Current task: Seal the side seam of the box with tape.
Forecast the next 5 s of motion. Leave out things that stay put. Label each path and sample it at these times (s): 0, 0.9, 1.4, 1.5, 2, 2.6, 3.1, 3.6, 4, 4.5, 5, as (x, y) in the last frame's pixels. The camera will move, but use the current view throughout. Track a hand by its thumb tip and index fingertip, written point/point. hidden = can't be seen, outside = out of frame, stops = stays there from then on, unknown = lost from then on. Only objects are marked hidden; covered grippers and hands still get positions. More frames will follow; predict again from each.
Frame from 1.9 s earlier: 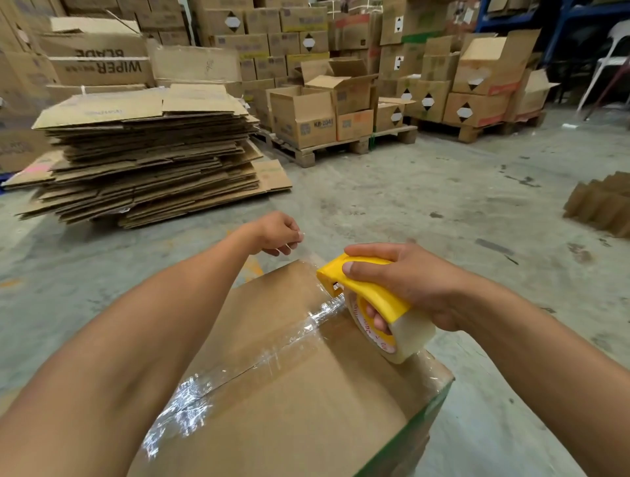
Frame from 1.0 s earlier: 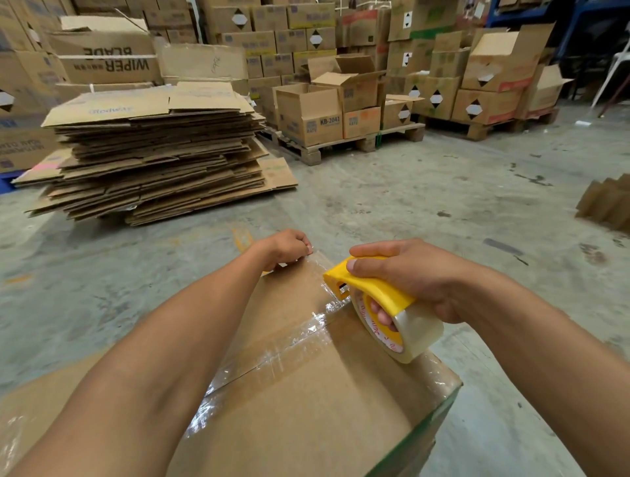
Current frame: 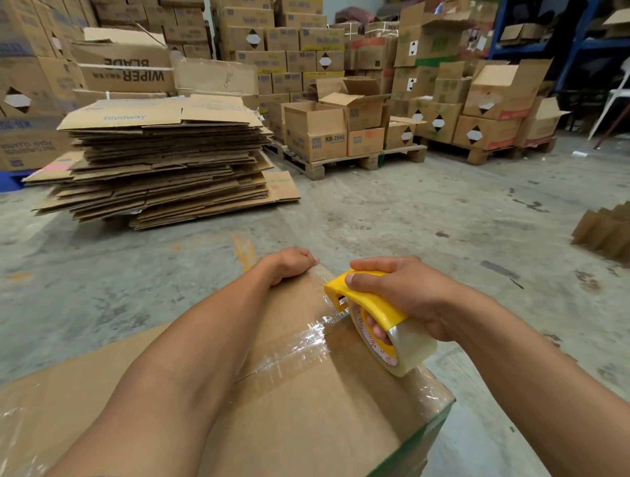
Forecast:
yellow tape dispenser with clear tape roll: (382, 322) (385, 321) (386, 327) (383, 327) (518, 474) outside outside outside outside outside outside
left hand: (317, 258)/(315, 268) (308, 226)/(325, 260) (320, 295)/(340, 275) (318, 292)/(339, 274) (317, 296)/(340, 281) (360, 326)/(384, 298) (395, 377)/(423, 353) (410, 400)/(428, 362) (462, 436)/(467, 373) (460, 416)/(458, 366) (448, 407)/(456, 364)
right hand: (346, 280)/(346, 262) (353, 277)/(355, 262) (352, 280)/(351, 270) (349, 281)/(345, 274) (462, 394)/(438, 358) (451, 414)/(435, 376) (475, 429)/(453, 387) outside outside/(490, 470) outside outside

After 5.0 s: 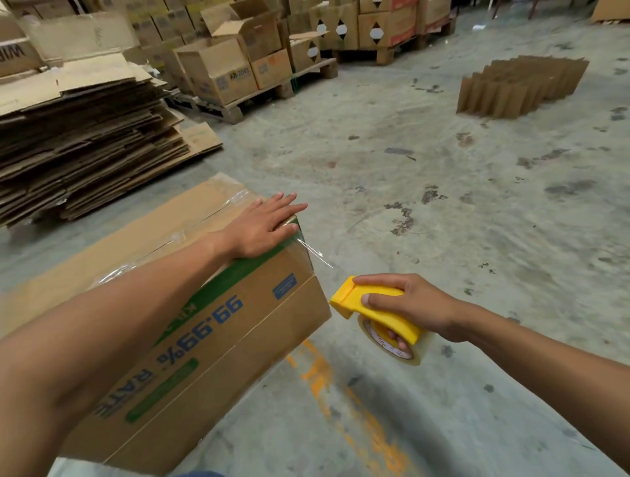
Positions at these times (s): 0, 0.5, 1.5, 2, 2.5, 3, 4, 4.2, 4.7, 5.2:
yellow tape dispenser with clear tape roll: (382, 317) (360, 310) (439, 341) (436, 339) (339, 289) (95, 301) (259, 257) (286, 248) (272, 270) (198, 299)
green-striped KB-2040 cardboard box: (187, 320) (187, 320) (187, 320) (187, 320) (163, 319) (187, 318) (196, 290) stops
left hand: (297, 224)/(305, 202) (297, 243)/(304, 198) (308, 315)/(305, 270) (311, 288)/(306, 244) (238, 326)/(252, 278) (56, 382)/(29, 343) (135, 219)/(198, 268) (180, 228)/(218, 262) (215, 274)/(209, 281) (102, 249)/(106, 255)
right hand: (364, 297)/(350, 279) (334, 288)/(336, 298) (404, 312)/(401, 313) (397, 308)/(394, 304) (316, 261)/(303, 254) (51, 264)/(52, 250) (232, 205)/(203, 201) (259, 197)/(220, 202) (235, 228)/(211, 222) (150, 269)/(144, 254)

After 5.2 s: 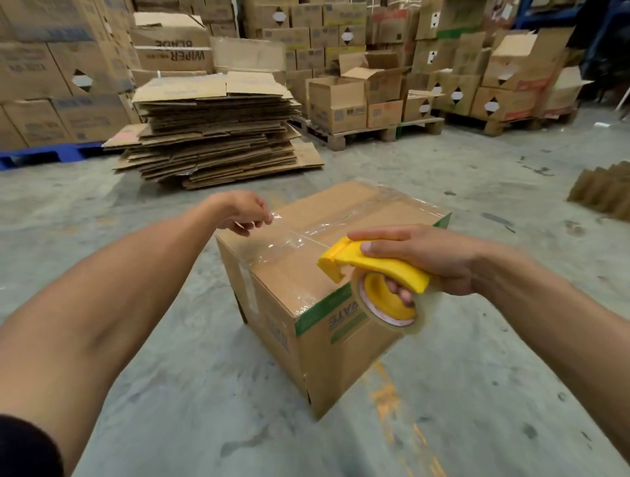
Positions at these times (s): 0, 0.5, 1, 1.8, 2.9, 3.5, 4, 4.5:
yellow tape dispenser with clear tape roll: (380, 281) (278, 256) (266, 251) (265, 250) (262, 249) (263, 250) (266, 254) (320, 317)
left hand: (270, 220)/(270, 225) (225, 210)/(228, 215) (218, 217)/(221, 221) (220, 243)/(228, 244) (195, 204)/(227, 208) (210, 219)/(222, 206) (222, 258)/(243, 234) (234, 241)/(249, 237)
right hand: (359, 246)/(343, 234) (249, 227)/(250, 218) (237, 222)/(238, 216) (234, 223)/(235, 218) (232, 220)/(233, 216) (233, 221)/(234, 217) (235, 223)/(242, 243) (297, 283)/(290, 270)

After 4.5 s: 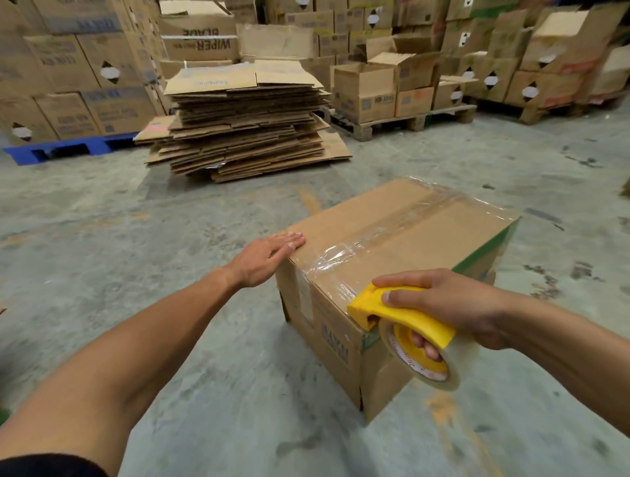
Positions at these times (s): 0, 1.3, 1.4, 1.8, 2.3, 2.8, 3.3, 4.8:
yellow tape dispenser with clear tape roll: (408, 332) (581, 473) (569, 470) (530, 444) (534, 472) outside outside outside
left hand: (292, 244)/(303, 238) (371, 283)/(385, 261) (372, 286)/(385, 262) (373, 281)/(382, 254) (404, 310)/(409, 269) (403, 312)/(409, 269) (407, 327)/(405, 278) (385, 327)/(376, 280)
right hand: (382, 296)/(368, 280) (452, 366)/(428, 344) (445, 370)/(421, 347) (432, 378)/(410, 347) (444, 420)/(425, 381) (428, 409)/(417, 416) (429, 434)/(415, 427) (425, 435)/(412, 417)

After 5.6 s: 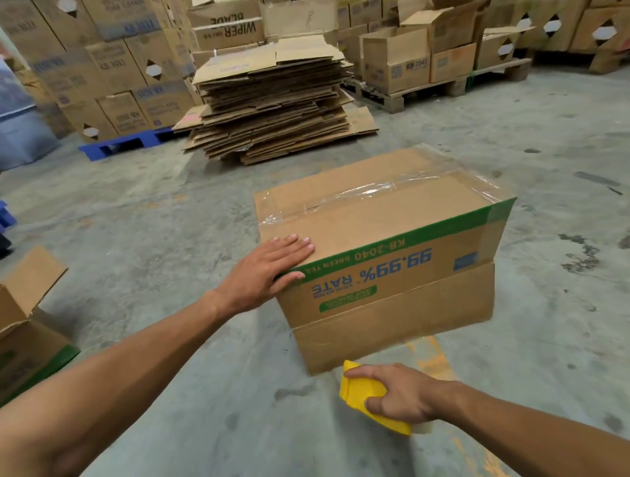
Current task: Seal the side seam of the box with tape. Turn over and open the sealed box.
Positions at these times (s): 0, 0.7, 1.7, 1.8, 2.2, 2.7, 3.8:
yellow tape dispenser with clear tape roll: (376, 401) (353, 376) (353, 376) (353, 376) (353, 376) (353, 376) hidden
green-striped KB-2040 cardboard box: (384, 254) (375, 254) (322, 224) (304, 194) (305, 254) (305, 261) (311, 242)
left hand: (301, 272)/(310, 244) (272, 226)/(260, 209) (224, 223)/(196, 206) (216, 221)/(166, 195) (231, 313)/(180, 277) (191, 274)/(189, 274) (225, 301)/(200, 272)
right hand: (365, 402)/(342, 369) (339, 356)/(330, 363) (391, 179)/(411, 158) (378, 181)/(403, 146) (382, 257)/(413, 208) (393, 220)/(397, 210) (384, 258)/(389, 218)

